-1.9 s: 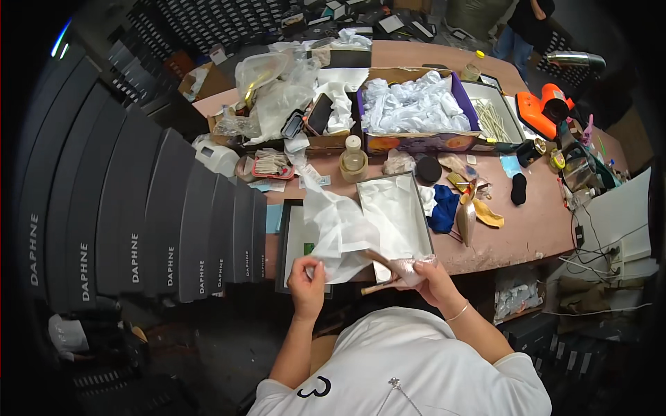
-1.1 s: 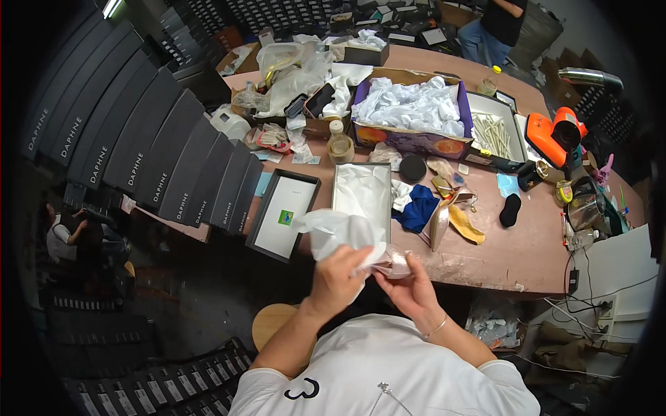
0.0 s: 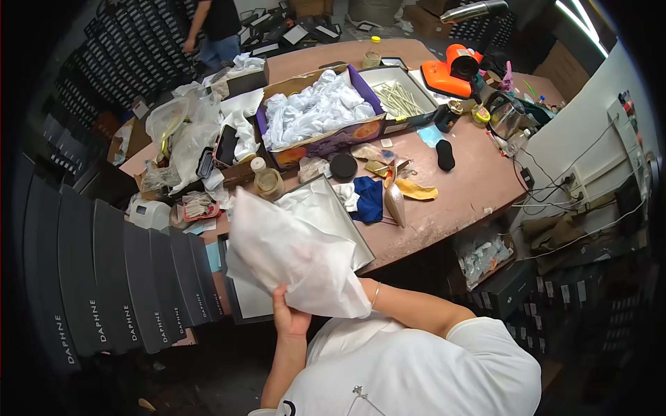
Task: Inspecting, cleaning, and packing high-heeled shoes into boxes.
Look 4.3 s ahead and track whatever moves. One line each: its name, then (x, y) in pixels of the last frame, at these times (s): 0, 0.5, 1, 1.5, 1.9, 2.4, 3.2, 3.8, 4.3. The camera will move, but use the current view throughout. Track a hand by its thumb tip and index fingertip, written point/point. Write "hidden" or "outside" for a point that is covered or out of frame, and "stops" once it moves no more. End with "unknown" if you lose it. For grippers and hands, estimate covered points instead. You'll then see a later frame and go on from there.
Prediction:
pink high-heeled shoe: (394, 198) (394, 198) (394, 198) (394, 198) (394, 198) (394, 198) (352, 226) (331, 252) (329, 237)
white shoe dust bag: (295, 258) (376, 226) (393, 192) (313, 236) (325, 256) stops
white shoe dust bag: (324, 211) (324, 211) (270, 189) (210, 243) (212, 249) (266, 237) (264, 243) stops
white tissue divider sheet: hidden hidden hidden hidden (304, 224) (311, 224) (308, 193) stops
left hand: (276, 281)/(287, 267) (354, 272)/(345, 252) (217, 213)/(216, 211) (211, 288)/(216, 288) (194, 276)/(197, 279) (286, 268)/(279, 273) (352, 222)/(349, 207) (330, 243)/(330, 229) (340, 232)/(338, 226)
right hand: (314, 283)/(299, 270) (384, 234)/(378, 228) (401, 221)/(395, 212) (330, 245)/(329, 222) (331, 230)/(329, 222) (321, 233)/(323, 218) (379, 259)/(367, 237) (364, 283)/(347, 265) (441, 155)/(450, 149)

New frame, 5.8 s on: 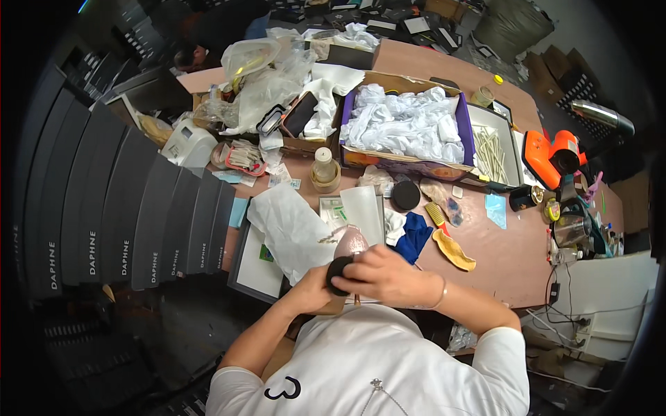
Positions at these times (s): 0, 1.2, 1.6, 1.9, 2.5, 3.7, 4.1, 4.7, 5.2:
pink high-heeled shoe: (350, 250) (357, 255) (355, 260) (387, 271) (348, 300) (338, 271) hidden hidden hidden
white shoe dust bag: (291, 228) (291, 228) (291, 228) (295, 233) (292, 221) (337, 261) (265, 263) (429, 286) (424, 265)
black oval shoe sponge: (339, 276) (441, 227) stops
white tissue divider sheet: (360, 208) (360, 208) (360, 208) (360, 208) (360, 208) (360, 208) (360, 208) (358, 202) (324, 215)
left hand: (348, 281)/(349, 272) (364, 268)/(371, 265) (385, 302)/(390, 293) (297, 271)/(293, 264) (285, 251)/(283, 246) (289, 305)/(291, 271) (242, 279)/(233, 239) (381, 236)/(386, 215) (345, 247)/(351, 248)
right hand: (364, 290)/(339, 281) (408, 208)/(395, 193) (412, 309)/(384, 279) (434, 291)/(393, 284) (390, 332)/(350, 314) (323, 297)/(323, 273) (343, 298)/(337, 272) (446, 285)/(435, 274) (435, 265)/(431, 250)

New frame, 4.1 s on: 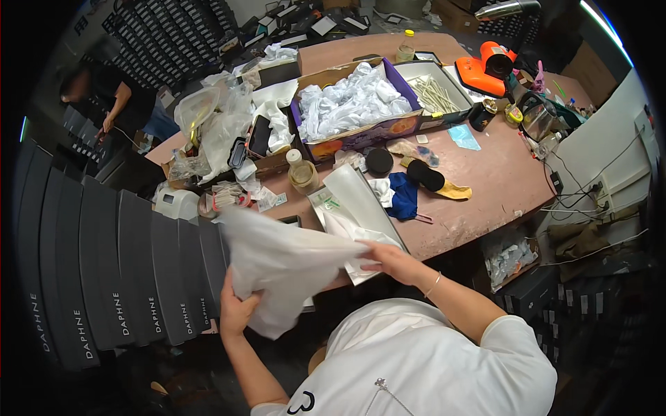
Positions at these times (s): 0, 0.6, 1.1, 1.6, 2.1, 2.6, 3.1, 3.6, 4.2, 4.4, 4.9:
white shoe dust bag: (284, 265) (440, 222) (424, 203) (357, 222) (354, 217) hidden hidden hidden hidden hidden hidden
gray shoebox base: (357, 227) (357, 227) (357, 227) (357, 227) (357, 227) (363, 232) (357, 241) (492, 293) (486, 328) (474, 319) (464, 319)
gray DAPHNE shoebox lid: (286, 231) (286, 231) (286, 231) (286, 231) (272, 253) (353, 219) (330, 244) (558, 302) (521, 335) (493, 319) (468, 306)
white tissue divider sheet: (353, 198) (341, 184) (320, 212) hidden hidden hidden hidden hidden hidden hidden hidden
blue-backed barcode label: (244, 245) (244, 245) (244, 245) (244, 245) (244, 245) (244, 245) (244, 245) (244, 245) (244, 245) (244, 245) (286, 230)
left hand: (269, 286)/(247, 255) (376, 204)/(372, 184) (351, 230)/(356, 229) (349, 239)/(350, 222) (308, 287)/(301, 288) (344, 251)/(337, 244) (341, 265)/(341, 252) (470, 270)/(473, 271) (484, 328)/(475, 300) (364, 268)/(334, 255) (278, 237)/(277, 234)
right hand: (368, 265)/(353, 249) (453, 215)/(440, 213) (432, 198)/(424, 192) (349, 209)/(355, 191) (368, 226)/(366, 211) (387, 217)/(390, 211) (394, 244)/(393, 223) (545, 293)/(524, 270) (507, 349)/(494, 340) (501, 339)/(487, 333) (492, 336)/(474, 333)

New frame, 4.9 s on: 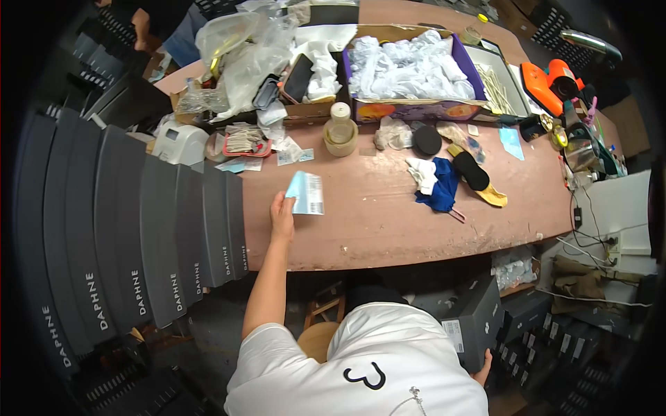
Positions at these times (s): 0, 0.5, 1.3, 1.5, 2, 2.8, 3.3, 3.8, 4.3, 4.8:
gray shoebox base: (468, 326) (461, 323) (453, 327) (456, 332) (457, 366) (472, 415) (485, 408) (505, 399) (479, 349) (368, 299)
gray DAPHNE shoebox lid: (482, 319) (477, 318) (471, 325) (472, 333) (469, 370) outside (489, 415) (514, 404) (500, 348) (347, 285)
blue-backed barcode label: (305, 193) (378, 222) (352, 195) (362, 209) (481, 277) hidden hidden hidden hidden hidden
left hand: (293, 199)/(292, 195) (355, 205)/(366, 199) (333, 201)/(334, 190) (351, 206)/(355, 199) (474, 269)/(478, 263) (516, 334)/(511, 329) (508, 398)/(495, 394) (486, 403)/(512, 408) (462, 385)/(494, 388) (370, 339)/(334, 335)
right hand: (489, 349)/(472, 341) (482, 346)/(464, 338) (471, 351)/(459, 342) (466, 359)/(456, 351) (455, 386)/(450, 376) outside outside/(476, 415) (490, 415)/(489, 408) (526, 336)/(504, 333) (412, 187)/(397, 181)

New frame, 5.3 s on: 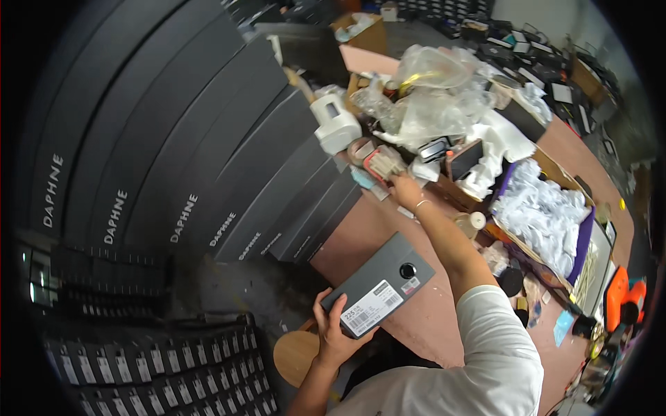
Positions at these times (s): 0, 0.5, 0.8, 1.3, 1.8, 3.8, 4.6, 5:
gray shoebox base: (377, 286) (381, 281) (378, 279) (379, 282) (395, 303) outside outside hidden
gray DAPHNE shoebox lid: (362, 266) (366, 263) (366, 262) (366, 266) (378, 286) outside hidden hidden
small red stamp: (391, 184) (415, 206) (387, 293) (387, 281) (416, 174) hidden hidden hidden
left hand: (373, 326)/(342, 295) (379, 322)/(346, 288) (369, 319)/(347, 287) (374, 324)/(348, 288) (385, 347)/(357, 315) unknown
right hand: (392, 187)/(391, 181) (414, 210)/(406, 207) (379, 301)/(382, 290) (385, 285)/(387, 274) (411, 175)/(415, 169) unknown

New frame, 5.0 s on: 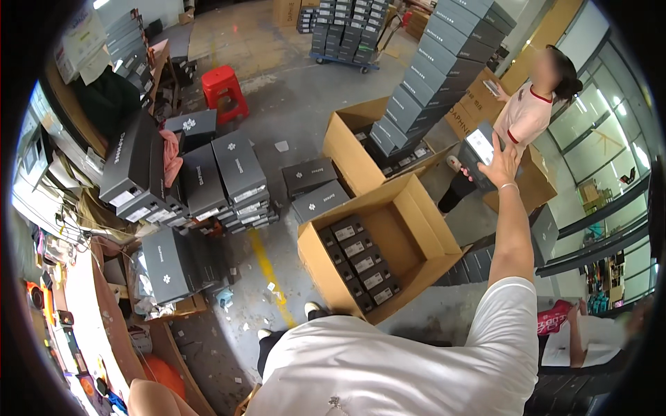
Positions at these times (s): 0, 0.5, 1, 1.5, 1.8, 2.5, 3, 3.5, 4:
gray DAPHNE shoebox lid: (489, 149) (490, 164) hidden hidden hidden hidden hidden hidden hidden
left hand: outside/(202, 399) (201, 411)/(181, 392) unknown
right hand: (484, 166)/(496, 131) (433, 169)/(437, 156) (291, 303)/(283, 283) (297, 352)/(290, 335) (299, 343)/(291, 327) (321, 329)/(326, 320) (257, 367)/(260, 353) (275, 299)/(279, 278) (370, 222)/(390, 194)

